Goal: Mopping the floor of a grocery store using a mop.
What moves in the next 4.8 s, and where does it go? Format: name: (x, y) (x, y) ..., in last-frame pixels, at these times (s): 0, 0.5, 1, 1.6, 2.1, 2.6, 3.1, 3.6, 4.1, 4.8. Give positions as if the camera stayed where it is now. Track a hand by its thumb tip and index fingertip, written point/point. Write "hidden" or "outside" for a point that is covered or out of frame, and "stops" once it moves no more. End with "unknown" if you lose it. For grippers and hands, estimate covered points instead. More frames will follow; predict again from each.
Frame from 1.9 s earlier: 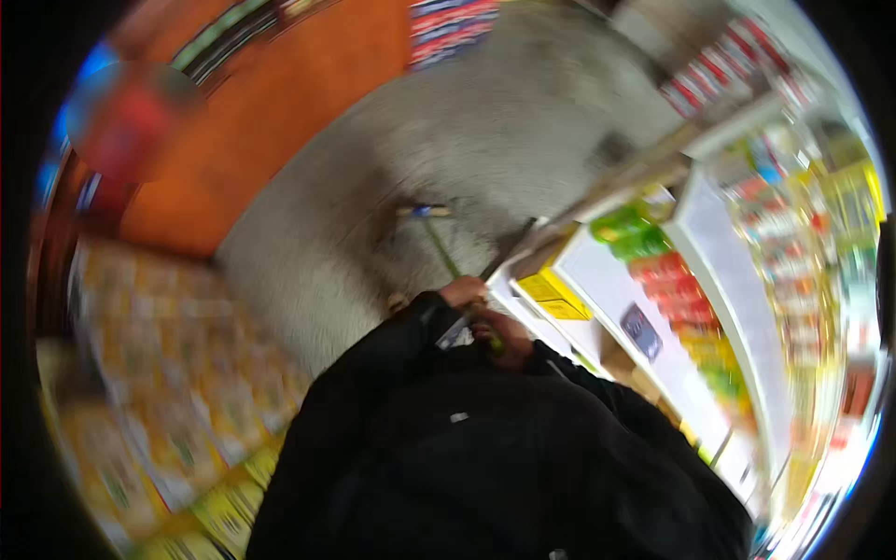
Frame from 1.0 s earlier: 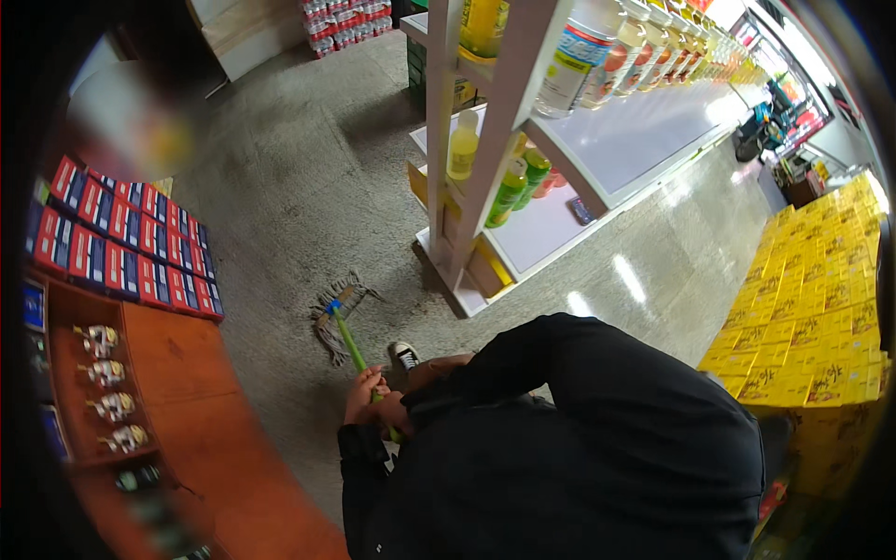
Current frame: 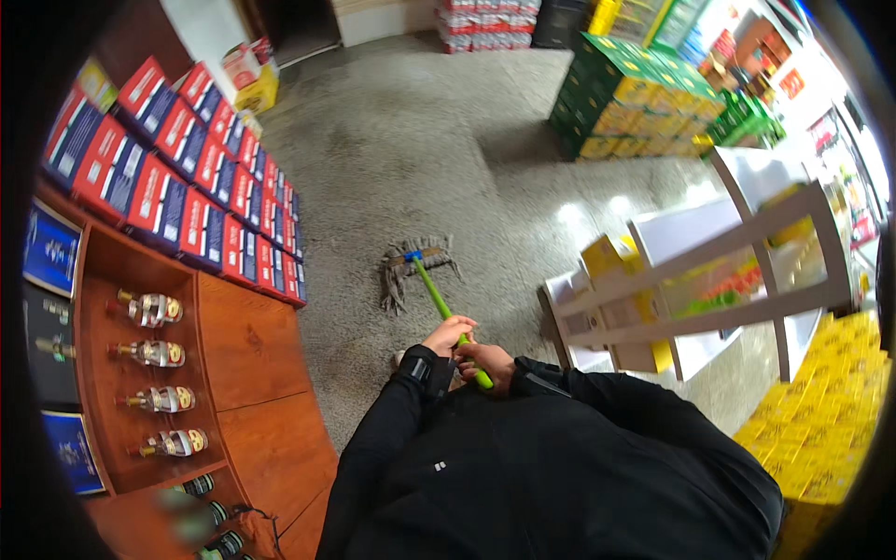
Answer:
string mop with green handle: (434, 293) (370, 240) (357, 155) (378, 96) (384, 62) (393, 43) (430, 25) (462, 22) (491, 20) (535, 23)
left hand: (469, 327)/(474, 324) (415, 277)/(420, 275) (376, 187)/(382, 187) (395, 130)/(399, 132) (397, 87)/(402, 89) (400, 62)/(405, 64) (429, 41)/(432, 45) (459, 41)/(460, 44) (485, 35)/(485, 37) (528, 36)/(528, 37)
right hand: (457, 352)/(460, 355) (382, 286)/(386, 290) (348, 187)/(351, 188) (374, 107)/(374, 111) (377, 65)/(376, 67) (382, 44)/(380, 45) (417, 24)/(416, 25) (450, 17)/(450, 19) (478, 13)/(477, 14) (522, 15)/(521, 16)

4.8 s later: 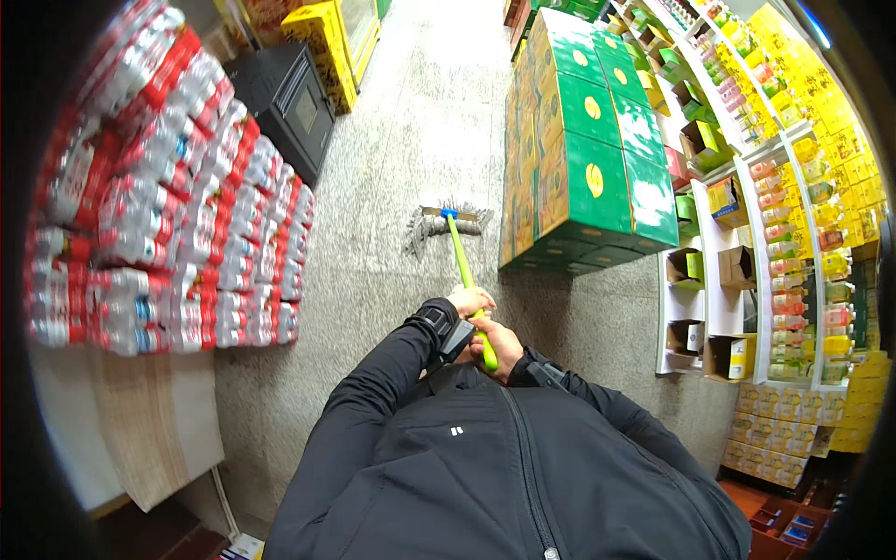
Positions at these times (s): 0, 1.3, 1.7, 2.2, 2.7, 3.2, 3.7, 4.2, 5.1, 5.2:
string mop with green handle: (463, 265) (466, 70) (469, 45) (489, 15) (494, 3) outside outside outside outside outside
left hand: (489, 304)/(495, 308) (489, 104)/(492, 106) (487, 75)/(491, 76) (497, 37)/(500, 39) (501, 23)/(503, 26) (497, 1)/(499, 5) outside outside outside outside
right hand: (476, 320)/(479, 325) (472, 82)/(472, 85) (472, 52)/(474, 55) (489, 16)/(490, 18) (497, 5)/(495, 7) outside outside outside outside outside

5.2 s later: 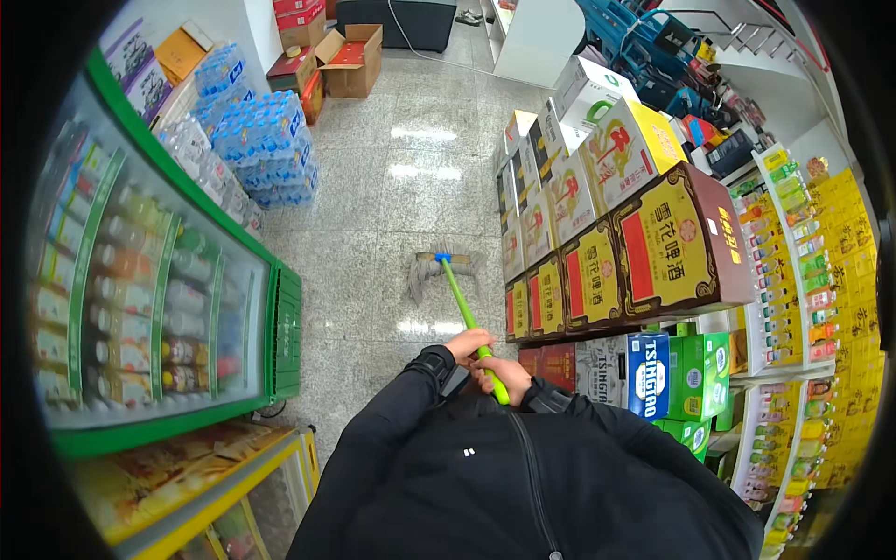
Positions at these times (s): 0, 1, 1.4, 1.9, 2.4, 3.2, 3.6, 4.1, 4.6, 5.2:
string mop with green handle: (462, 304) (475, 145) (473, 111) (466, 79) (458, 58) (413, 47) (393, 80) (395, 122) (379, 167) (373, 236)
left hand: (493, 337)/(492, 342) (483, 174)/(483, 177) (482, 150)/(486, 146) (501, 109)/(501, 107) (494, 84)/(493, 85) (423, 51)/(418, 55) (396, 95)/(394, 100) (404, 140)/(399, 150) (385, 155)/(377, 156) (363, 201)/(360, 208)
right hand: (478, 365)/(476, 368) (488, 169)/(488, 174) (491, 125)/(490, 131) (512, 84)/(517, 90) (508, 55)/(504, 54) (440, 15)/(434, 19) (411, 41)/(403, 45) (406, 64)/(397, 72) (394, 101)/(387, 117) (382, 164)/(378, 179)

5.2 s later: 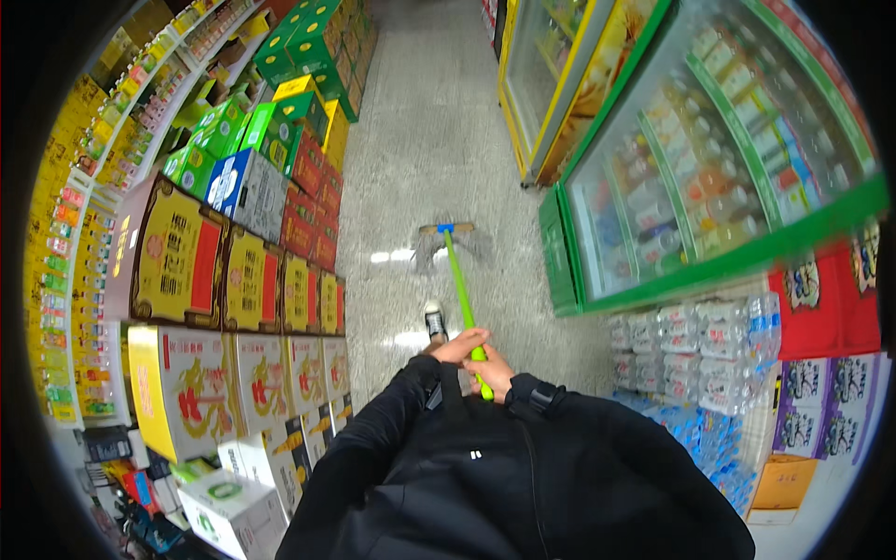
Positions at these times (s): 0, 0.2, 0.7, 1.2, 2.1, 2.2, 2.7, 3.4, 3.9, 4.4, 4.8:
string mop with green handle: (461, 287) (444, 235) (424, 161) (440, 86) (444, 30) (442, 25) (443, 5) outside outside outside outside
left hand: (483, 336)/(487, 334) (473, 287)/(480, 286) (446, 196)/(452, 195) (448, 109)/(454, 111) (458, 48)/(461, 50) (455, 42)/(458, 44) (454, 20)/(457, 21) outside outside outside outside
right hand: (467, 364)/(468, 350) (452, 303)/(455, 292) (421, 202)/(425, 197) (436, 103)/(438, 102) (445, 34)/(449, 37) (442, 29)/(444, 31) (441, 12)/(441, 13) outside outside outside outside

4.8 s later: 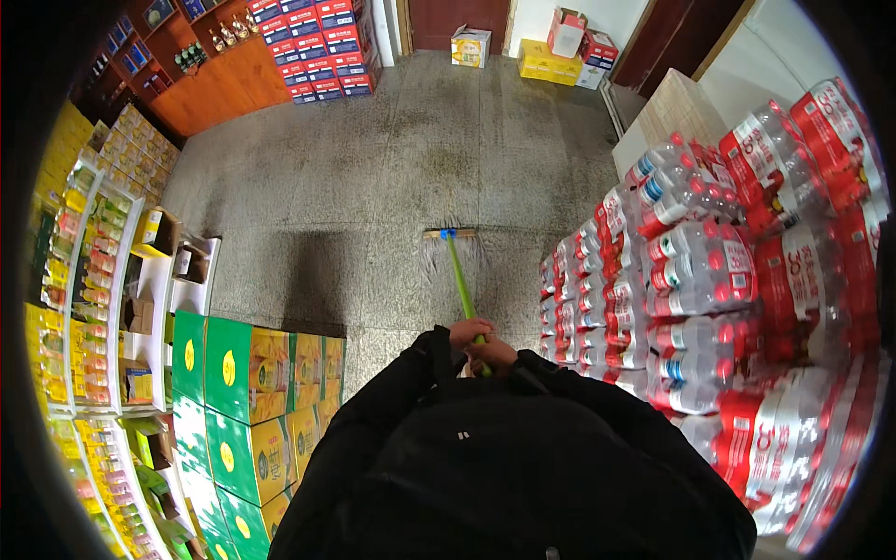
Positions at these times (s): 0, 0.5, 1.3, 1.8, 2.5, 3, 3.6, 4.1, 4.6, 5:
string mop with green handle: (462, 286) (465, 216) (404, 113) (369, 79) (332, 71) (298, 72) (269, 59) (245, 56) (228, 68) (208, 80)
left hand: (489, 332)/(496, 330) (499, 260)/(500, 260) (447, 146)/(446, 150) (403, 90)/(405, 94) (371, 84)/(374, 78) (333, 73)/(332, 68) (291, 60)/(293, 61) (267, 52)/(269, 54) (248, 54)/(253, 57) (224, 67)/(227, 70)
right hand: (466, 350)/(470, 344) (488, 268)/(482, 258) (426, 121)/(423, 119) (398, 80)/(393, 81) (362, 52)/(362, 56) (325, 56)/(326, 58) (285, 42)/(283, 47) (267, 37)/(265, 43) (242, 46)/(244, 50) (218, 60)/(219, 65)

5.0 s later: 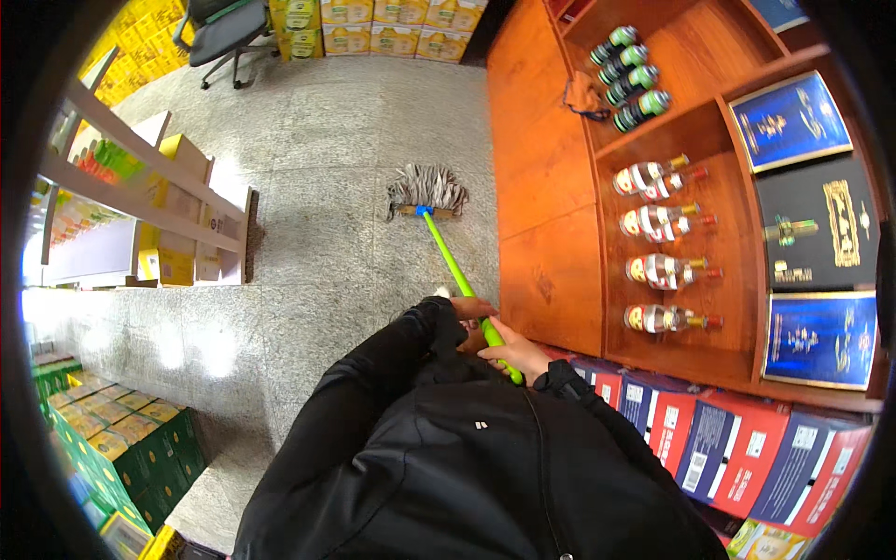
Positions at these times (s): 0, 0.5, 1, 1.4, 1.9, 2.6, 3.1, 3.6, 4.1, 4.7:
string mop with green handle: (455, 269) (386, 150) (322, 98) (280, 66) (237, 58) (197, 35) (173, 43) (152, 50) (146, 43) (132, 51)
left hand: (497, 312)/(490, 320) (423, 199)/(430, 193) (362, 136)/(369, 125) (325, 81)/(332, 79) (278, 69)/(283, 59) (220, 31)/(224, 33) (197, 36)/(200, 35) (174, 40)/(177, 38) (161, 33)/(163, 37) (147, 41)/(150, 44)
right hand: (485, 355)/(491, 320) (421, 204)/(417, 177) (362, 114)/(357, 103) (322, 64)/(316, 60) (269, 44)/(267, 43) (211, 26)/(212, 28) (184, 31)/(184, 32) (159, 39)/(160, 40) (151, 35)/(152, 38) (139, 42)/(139, 44)

